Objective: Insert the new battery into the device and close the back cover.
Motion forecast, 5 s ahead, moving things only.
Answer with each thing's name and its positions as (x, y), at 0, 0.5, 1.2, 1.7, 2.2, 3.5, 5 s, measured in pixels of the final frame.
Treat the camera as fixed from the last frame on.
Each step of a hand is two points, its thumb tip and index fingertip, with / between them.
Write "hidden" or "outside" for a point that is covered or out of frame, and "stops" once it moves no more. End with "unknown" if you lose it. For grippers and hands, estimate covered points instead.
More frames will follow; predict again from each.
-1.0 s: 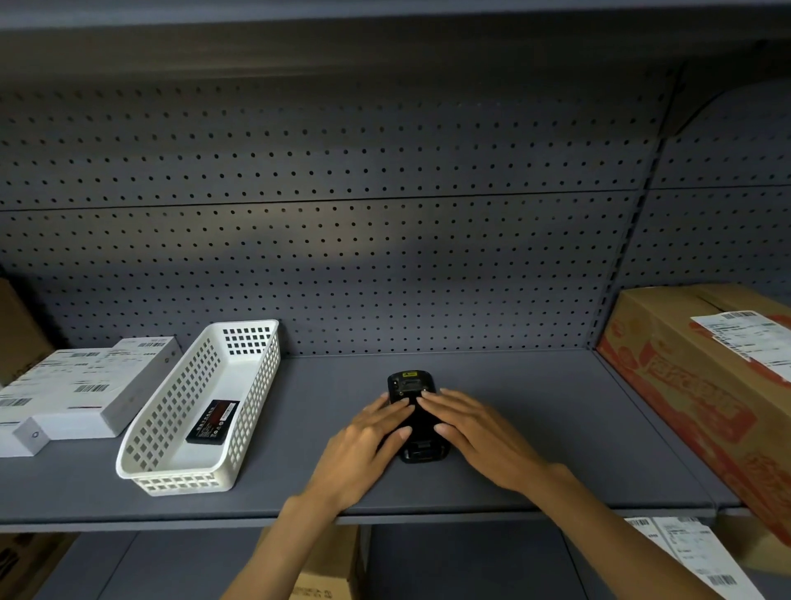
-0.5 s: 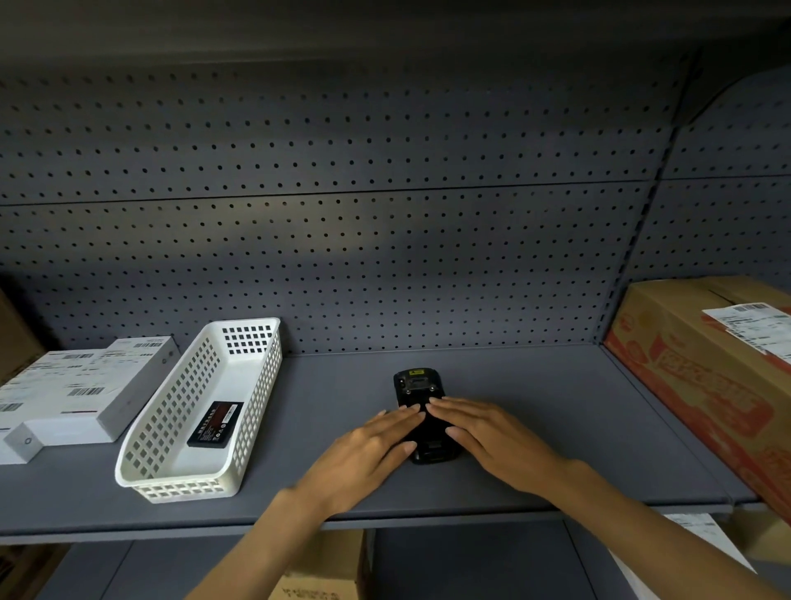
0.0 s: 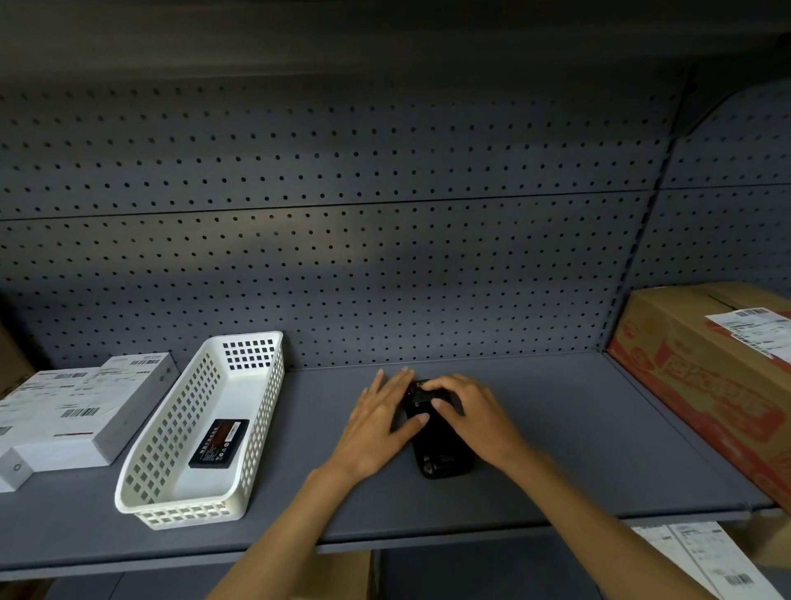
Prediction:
left hand: (425, 414)/(412, 370) (428, 418)/(420, 374) (426, 425)/(419, 375) (426, 428)/(419, 376) (425, 427)/(418, 376) (441, 418)/(433, 375) (436, 419)/(430, 377)
right hand: (434, 400)/(422, 386) (426, 408)/(418, 397) (423, 408)/(414, 398) (424, 408)/(413, 399) (424, 407)/(412, 400) (449, 389)/(444, 395) (455, 388)/(450, 399)

